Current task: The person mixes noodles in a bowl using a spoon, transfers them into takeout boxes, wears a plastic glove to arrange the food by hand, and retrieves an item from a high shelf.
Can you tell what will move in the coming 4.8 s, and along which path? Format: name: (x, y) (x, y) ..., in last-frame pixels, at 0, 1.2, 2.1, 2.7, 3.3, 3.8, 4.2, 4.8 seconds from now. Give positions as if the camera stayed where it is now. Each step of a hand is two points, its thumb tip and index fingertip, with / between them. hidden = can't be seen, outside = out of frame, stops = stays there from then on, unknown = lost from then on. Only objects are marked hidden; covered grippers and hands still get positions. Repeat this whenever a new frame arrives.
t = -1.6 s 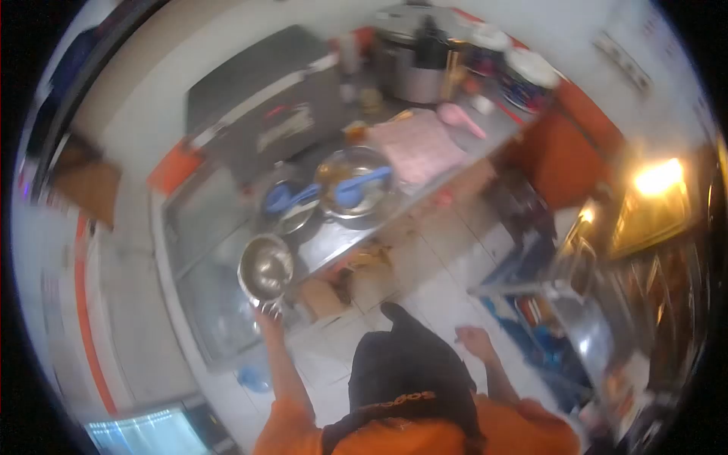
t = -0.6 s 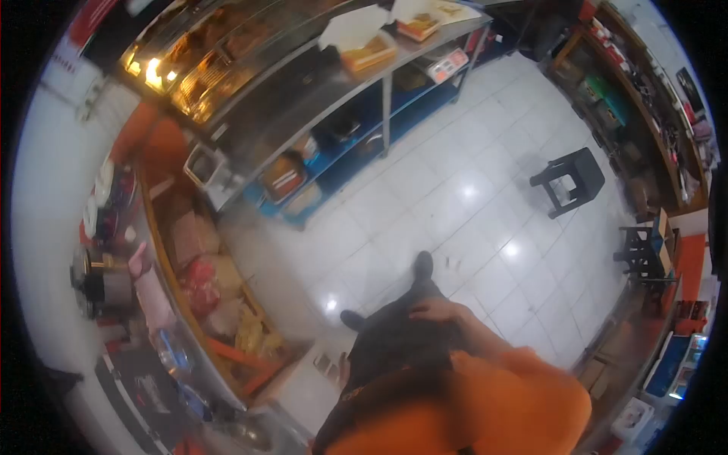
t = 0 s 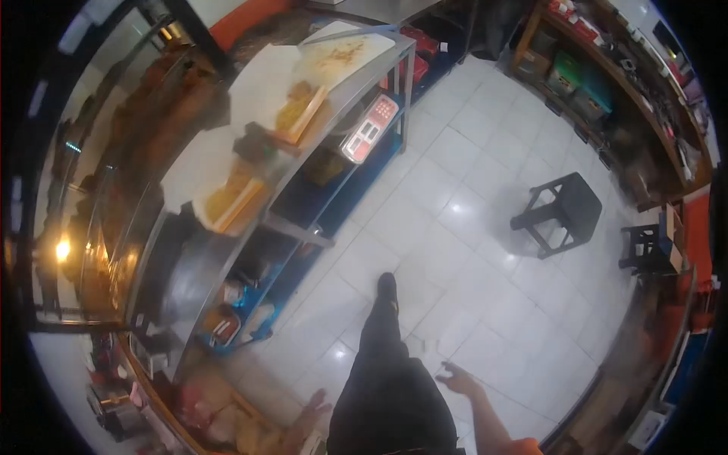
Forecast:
clear plastic glove: hidden hidden hidden hidden hidden (314, 185) (379, 253) (258, 271)
left hand: (329, 410)/(319, 392) (359, 253)/(354, 246) (227, 177)/(221, 177) (233, 196)/(227, 196) (246, 183)/(240, 182) (313, 185)/(306, 179) (337, 241)/(337, 234) (261, 288)/(245, 258)
right hand: (436, 379)/(446, 363) (434, 308)/(436, 295) (396, 253)/(401, 252) (407, 267)/(412, 265) (416, 276)/(420, 274) (445, 275)/(446, 270) (373, 237)/(369, 219) (246, 259)/(244, 242)

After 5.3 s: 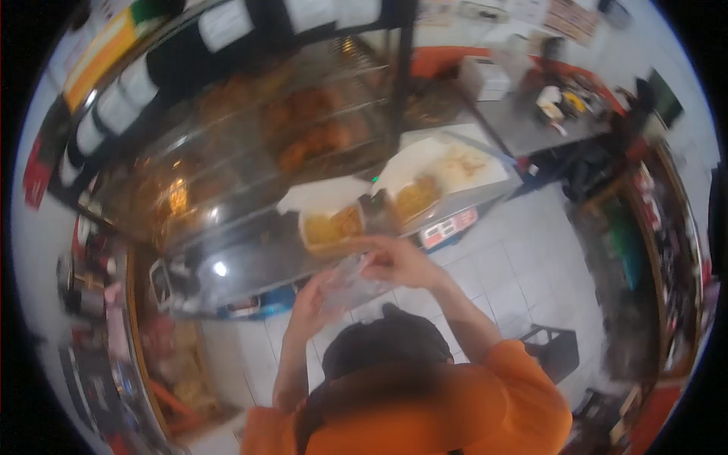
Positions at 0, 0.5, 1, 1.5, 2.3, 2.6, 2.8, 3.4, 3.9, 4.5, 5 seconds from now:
takeout box of noodles: (331, 225) (331, 225) (331, 225) (331, 225) (331, 225) (331, 225) (331, 225) (331, 225) (305, 231) (306, 237) (306, 237)
takeout box of noodles: (415, 197) (415, 197) (415, 197) (415, 197) (415, 197) (415, 197) (415, 195) (408, 201) (361, 214) stops
clear plastic glove: (350, 284) (370, 251) (414, 253) (398, 244) (442, 224) (449, 208) (434, 187) (405, 205) (374, 201) (377, 202) (305, 233)
left hand: (345, 304)/(339, 280) (380, 281)/(374, 271) (389, 270)/(388, 267) (410, 279)/(411, 274) (453, 264)/(458, 256) (456, 254)/(461, 246) (421, 245)/(413, 229) (390, 238)/(383, 215) (300, 250)/(298, 235) (269, 274)/(265, 264) (262, 301)/(261, 295)
right hand: (366, 276)/(356, 248) (378, 268)/(390, 265) (416, 270)/(421, 267) (416, 241)/(401, 243) (458, 207)/(431, 215) (453, 191)/(441, 188) (421, 188)/(419, 179) (393, 208)/(391, 202) (364, 205)/(362, 196) (367, 206)/(364, 201) (297, 239)/(298, 237)

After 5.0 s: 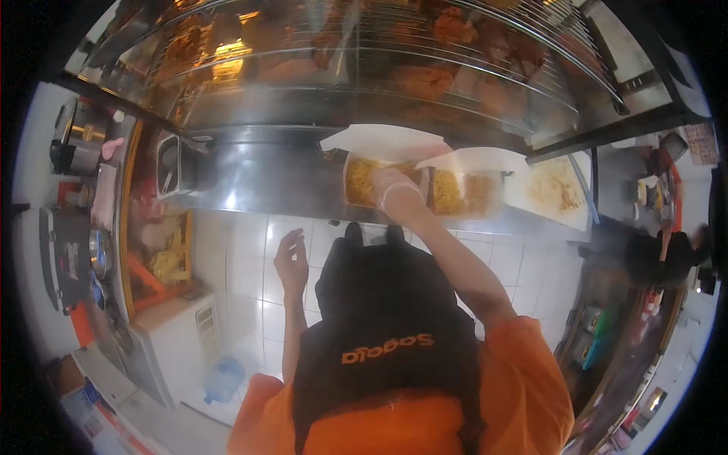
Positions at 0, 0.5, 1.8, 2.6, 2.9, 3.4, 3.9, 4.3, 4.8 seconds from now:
clear plastic glove: (394, 188) (415, 158) (577, 141) (484, 203) (479, 223) (476, 212) (507, 205) (512, 200) (497, 201)
left hand: (298, 241)/(299, 232) (281, 257)/(281, 248) (281, 244)/(281, 235) (293, 235)/(294, 226) (297, 230)/(298, 222) (310, 230)/(311, 222) (304, 231)/(305, 224) (245, 178)/(238, 162) (275, 88)/(217, 78)
right hand: (381, 190)/(381, 187) (380, 164)/(377, 154) (537, 98)/(540, 57) (471, 191)/(466, 183) (457, 212)/(467, 211) (456, 212)/(455, 207) (493, 191)/(490, 185) (497, 192)/(495, 190) (484, 188)/(485, 181)

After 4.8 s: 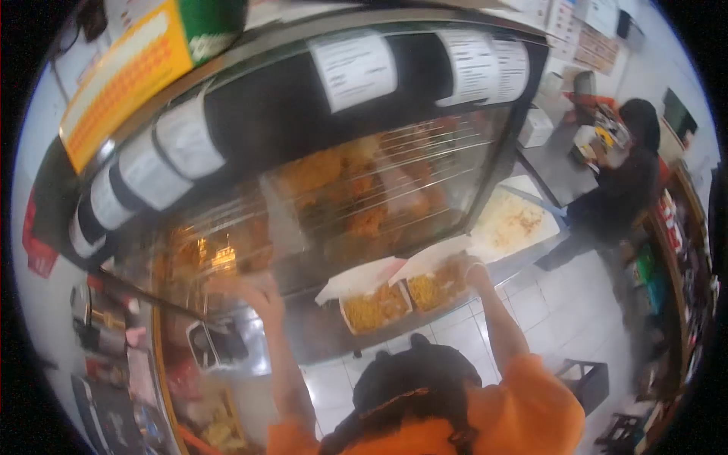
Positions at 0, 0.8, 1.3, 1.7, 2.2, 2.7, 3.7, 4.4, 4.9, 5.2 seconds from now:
takeout box of noodles: (375, 306) (380, 307) (478, 278) (537, 217) (567, 176) (563, 175) stops
takeout box of noodles: (438, 286) (486, 303) (560, 212) (554, 174) (544, 145) stops
white paper order receipt: (469, 66) (469, 66) (469, 66) (469, 66) (469, 66) (469, 66) (595, 226) (582, 183) (574, 189) (574, 189)
clear plastic glove: (470, 268) (523, 305) (588, 214) (580, 171) (575, 197) (575, 220) (592, 247) (587, 196) (589, 239) hidden
left hand: (268, 274)/(227, 276) (348, 298)/(345, 298) (453, 271)/(449, 273) (523, 209)/(514, 207) (566, 181)/(562, 186) (466, 130)/(437, 116) (579, 233)/(576, 231) (558, 183)/(554, 179) (570, 210)/(564, 200) (492, 345)/(473, 345)
right hand: (454, 266)/(452, 261) (516, 292)/(515, 293) (584, 202)/(582, 207) (578, 166)/(576, 170) (575, 191)/(570, 188) (567, 211)/(563, 210) (589, 231)/(583, 232) (582, 185)/(582, 186) (586, 232)/(585, 233) (546, 324)/(543, 327)

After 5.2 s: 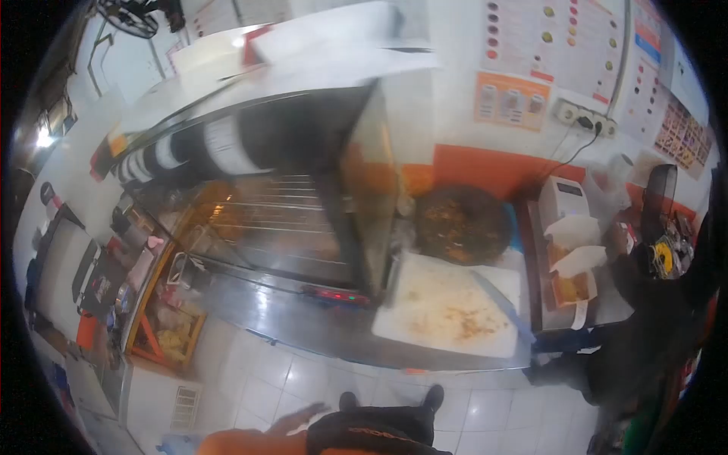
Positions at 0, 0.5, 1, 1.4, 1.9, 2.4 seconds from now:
left hand: (332, 404)/(329, 393) (154, 310)/(149, 290) (79, 128)/(69, 114) (100, 122)/(95, 114) (115, 116)/(125, 124) (107, 120)/(111, 115)
right hand: (451, 438)/(449, 438) (406, 389)/(406, 390) (408, 413)/(407, 416) (393, 410)/(390, 409) (302, 428)/(306, 428) (338, 432)/(342, 432)

